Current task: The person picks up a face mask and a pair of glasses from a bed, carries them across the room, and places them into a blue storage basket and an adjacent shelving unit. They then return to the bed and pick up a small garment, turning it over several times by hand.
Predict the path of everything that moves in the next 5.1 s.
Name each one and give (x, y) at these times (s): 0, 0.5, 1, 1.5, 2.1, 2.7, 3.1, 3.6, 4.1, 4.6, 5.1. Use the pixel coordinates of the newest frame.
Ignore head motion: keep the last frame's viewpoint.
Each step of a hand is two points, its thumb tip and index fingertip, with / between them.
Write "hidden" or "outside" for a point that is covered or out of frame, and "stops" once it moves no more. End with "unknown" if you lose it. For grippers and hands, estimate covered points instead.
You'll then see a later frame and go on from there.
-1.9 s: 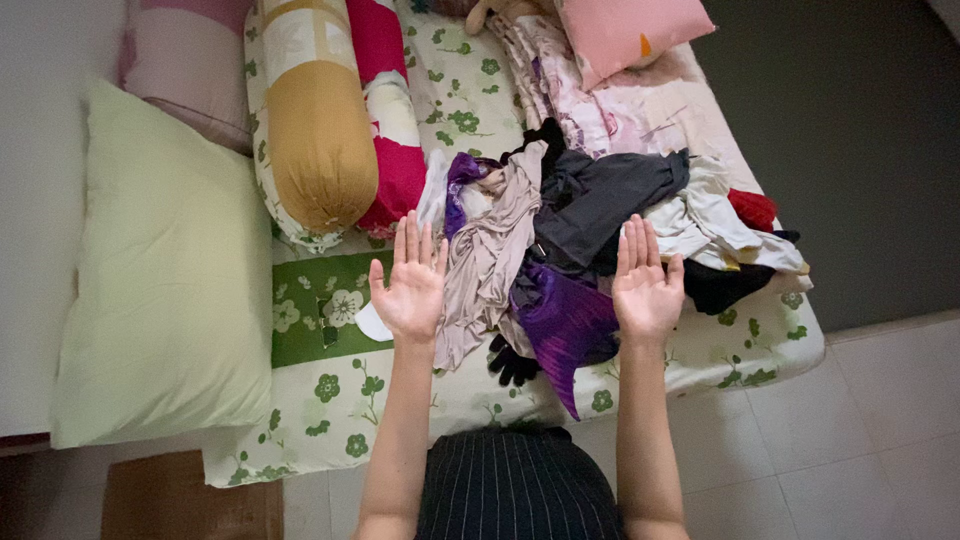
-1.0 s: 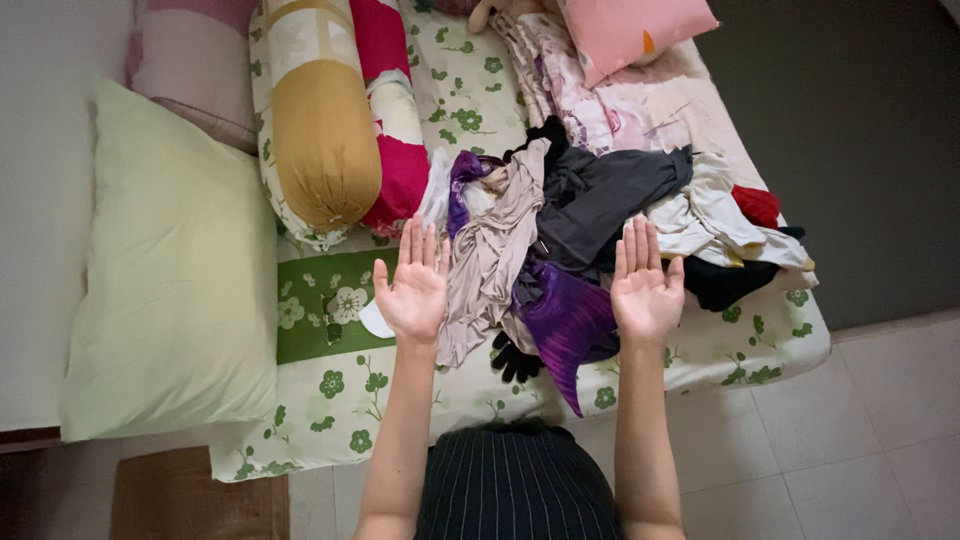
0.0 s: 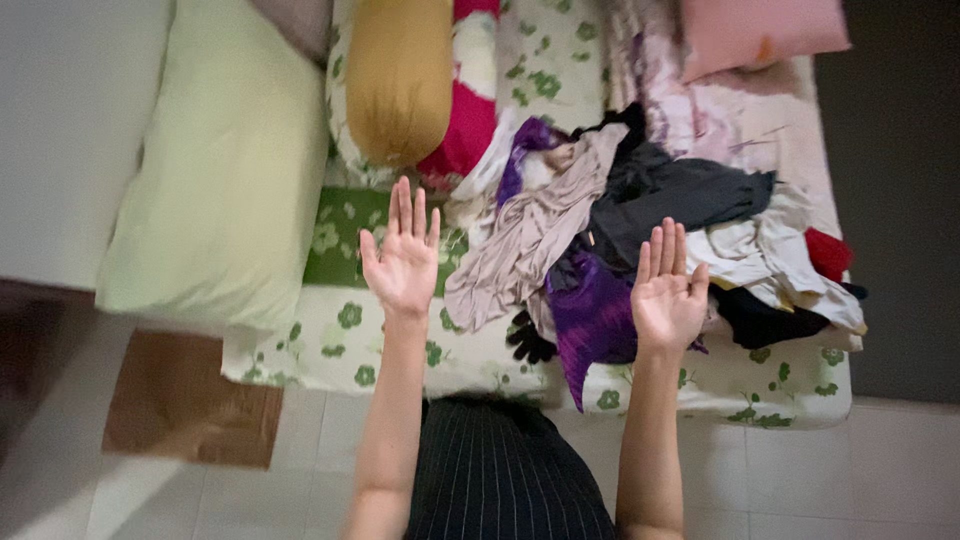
white face mask: (408, 264) (408, 264) (408, 264) (396, 249) (272, 280) (256, 301) (325, 309) (575, 457) outside outside outside
wire-frame glasses: (360, 254) (360, 254) (360, 254) (360, 254) (360, 254) (335, 254) (403, 291) (664, 453) outside outside outside
left hand: (361, 227)/(397, 185) (366, 307)/(379, 306) (311, 292)/(322, 296) (320, 332)/(325, 334) (279, 292)/(280, 289) (258, 321)/(276, 319) (328, 321)/(341, 327) (557, 440)/(557, 421) outside outside outside
right hand: (707, 263)/(679, 225) (554, 254)/(541, 244) (422, 262)/(412, 264) (401, 261)/(403, 267) (339, 248)/(331, 257) (330, 245)/(336, 244) (392, 285)/(390, 282) (662, 469)/(661, 452) outside outside outside

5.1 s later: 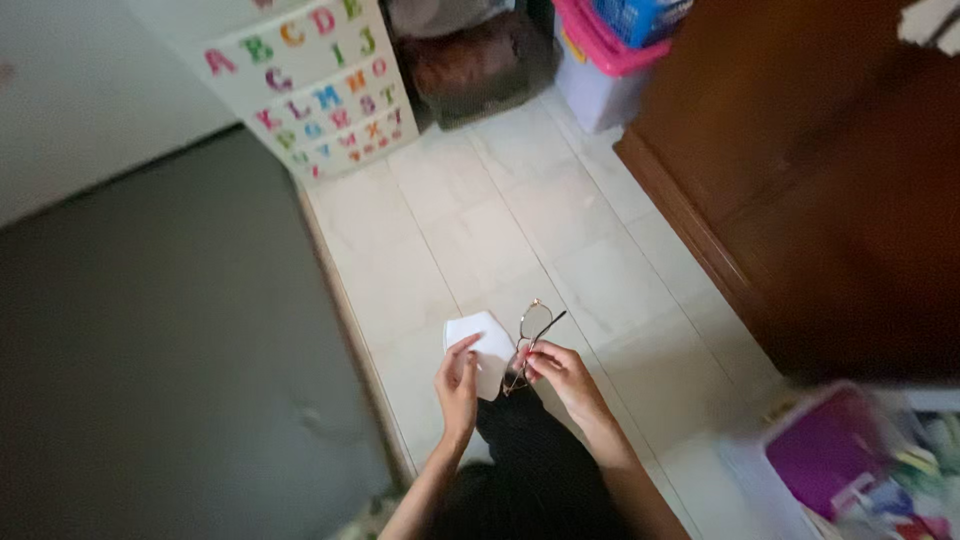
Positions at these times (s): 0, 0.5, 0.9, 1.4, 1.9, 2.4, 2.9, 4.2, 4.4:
white face mask: (480, 351) (446, 127) (506, 20) outside outside outside outside stops
wire-frame glasses: (526, 345) (509, 128) outside outside outside outside outside outside outside
left hand: (475, 352)/(481, 335) (436, 109)/(403, 92) outside outside outside outside outside outside outside
right hand: (530, 358)/(518, 358) (508, 126)/(502, 126) outside outside outside outside outside outside outside

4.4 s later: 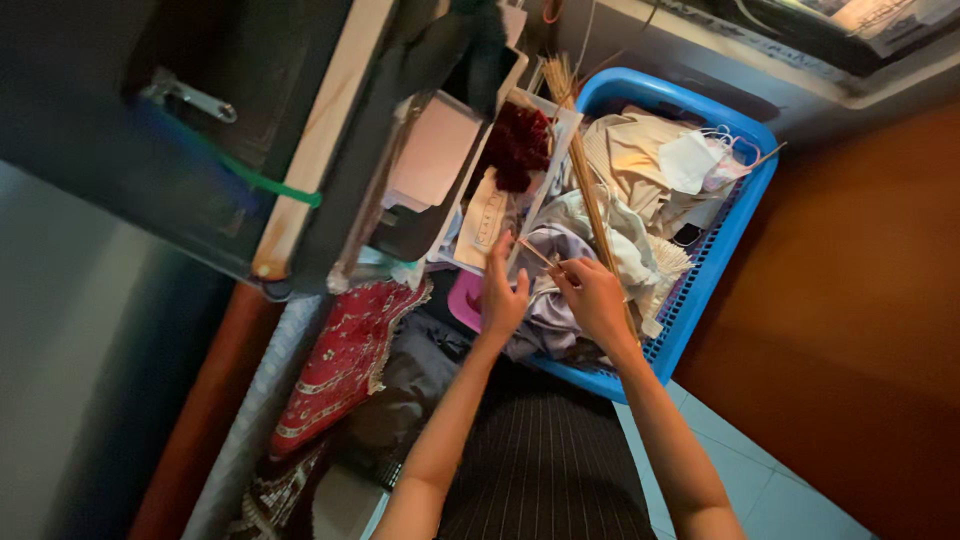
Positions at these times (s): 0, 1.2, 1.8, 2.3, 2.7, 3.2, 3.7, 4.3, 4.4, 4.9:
wire-frame glasses: (540, 260) (504, 223) (493, 220) hidden hidden hidden hidden hidden hidden hidden
small white plastic drawer: (511, 183) (511, 183) (506, 184) (483, 175) (488, 179) hidden hidden hidden hidden hidden
left hand: (523, 272)/(506, 235) (493, 221)/(488, 219) (474, 274)/(473, 267) (453, 306)/(456, 296) (462, 326)/(466, 315) (634, 451)/(648, 447) outside outside outside outside
right hand: (557, 278)/(557, 269) (535, 248)/(532, 236) (511, 244)/(520, 220) (477, 224)/(477, 190) (469, 229)/(469, 196) (701, 527)/(698, 513) outside outside outside outside

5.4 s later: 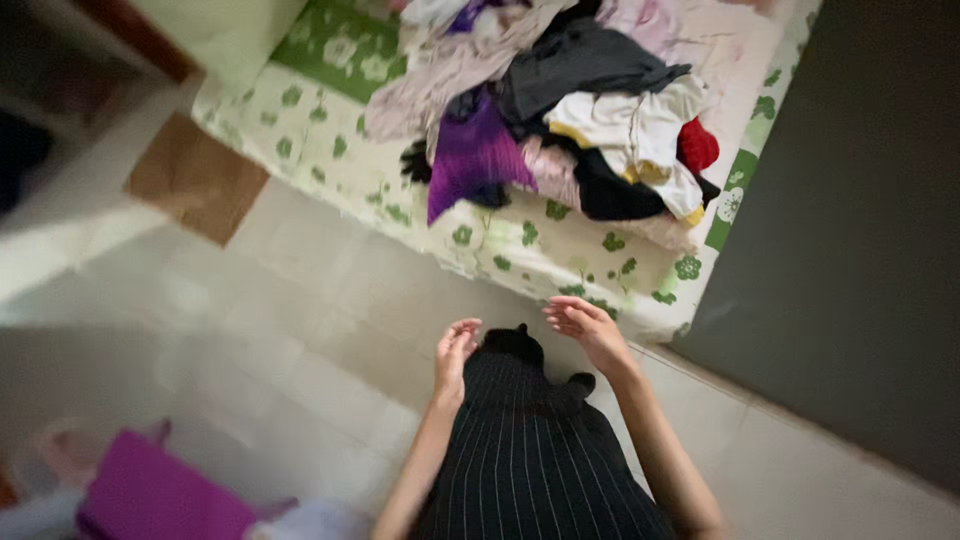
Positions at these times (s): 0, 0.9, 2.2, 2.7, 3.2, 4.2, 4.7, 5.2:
white patterned baby pants with yellow cuffs: (655, 150) (655, 150) (470, 100) (475, 126) (468, 132) (539, 166) (491, 141) (541, 121)
left hand: (466, 335)/(477, 326) (456, 129)/(461, 125) outside (424, 0)/(437, 16) outside/(442, 11) (476, 88)/(497, 86) (437, 14)/(439, 15) outside
right hand: (567, 307)/(552, 301) (623, 119)/(638, 123) (452, 24)/outside outside (448, 71)/(453, 62) (464, 42)/(470, 30) (480, 37)/(485, 29) (647, 56)/(648, 42)

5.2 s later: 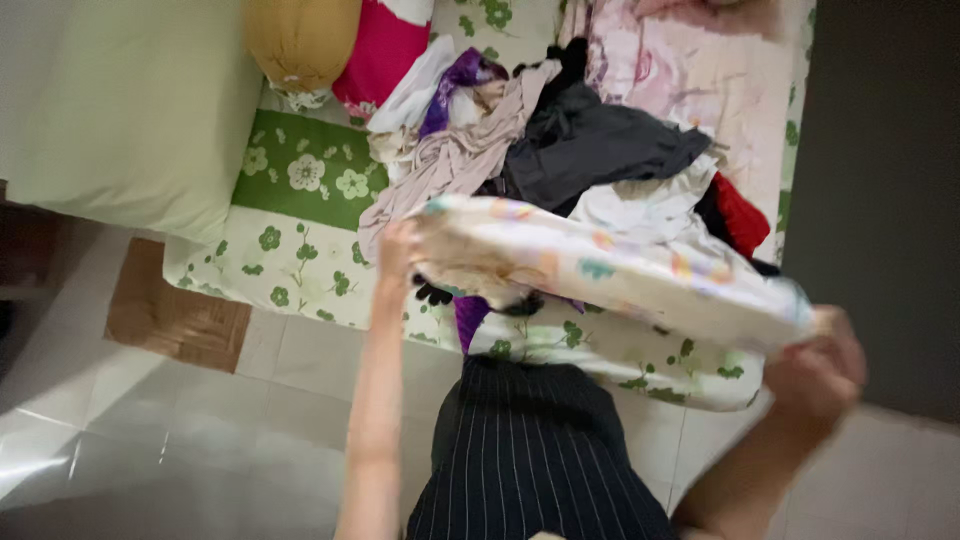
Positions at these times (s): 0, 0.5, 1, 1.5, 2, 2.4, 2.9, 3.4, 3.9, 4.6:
white patterned baby pants with yellow cuffs: (585, 262) (543, 291) (532, 265) (542, 280) (511, 266) (540, 279) (535, 280) (537, 295) (525, 243) (548, 250)
left hand: (417, 221)/(424, 217) (531, 279)/(553, 276) (522, 272)/(530, 277) (505, 258)/(530, 264) (504, 256)/(524, 256) (534, 295)/(532, 284) (518, 281)/(520, 289) (546, 291)/(552, 260) (473, 239)/(470, 240) (599, 290)/(604, 276)
right hand: (805, 352)/(799, 329) (541, 302)/(540, 290) (550, 292)/(556, 285) (576, 265)/(561, 254) (532, 302)/(538, 278) (567, 261)/(569, 256) (583, 268)/(578, 256) (538, 294)/(550, 265) (617, 247)/(606, 240) (516, 242)/(507, 219)

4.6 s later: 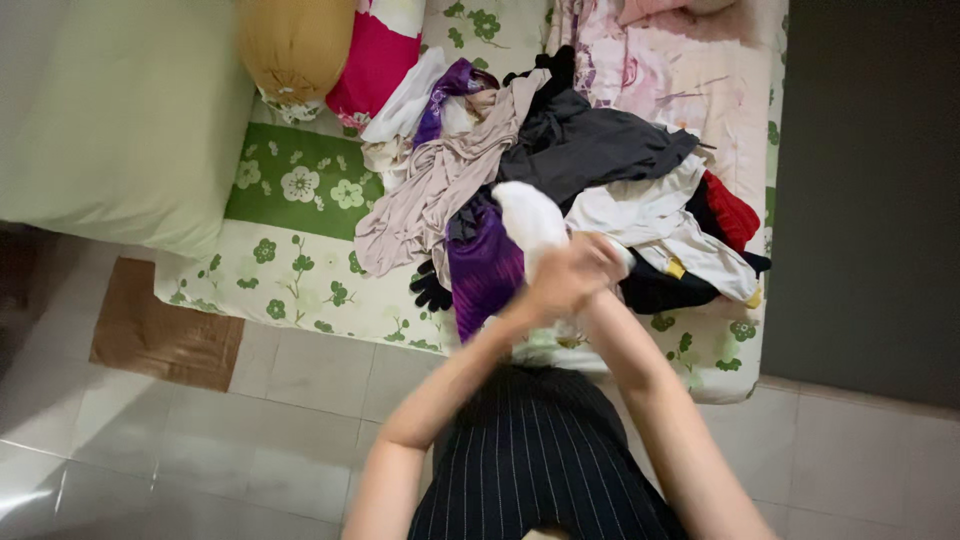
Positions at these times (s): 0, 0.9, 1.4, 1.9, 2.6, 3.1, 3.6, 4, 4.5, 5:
white patterned baby pants with yellow cuffs: (552, 247) (528, 244) (540, 271) (540, 274) (576, 224) (482, 211) (394, 292) (322, 355) (292, 301) (290, 279)
left hand: (604, 284)/(607, 271) (488, 228)/(481, 217) (540, 241)/(539, 234) (527, 238)/(520, 241) (574, 227)/(575, 178) (372, 220)/(355, 205) (360, 302)/(321, 277) (185, 407)/(148, 392) (188, 285)/(156, 276) (352, 320)/(342, 299)
right hand: (520, 240)/(511, 218) (628, 210)/(621, 198) (563, 230)/(570, 206) (602, 231)/(598, 222) (593, 216)/(580, 204) (571, 216)/(570, 188) (375, 311)/(374, 302) (313, 355)/(290, 329) (257, 268)/(267, 244) (491, 302)/(489, 300)

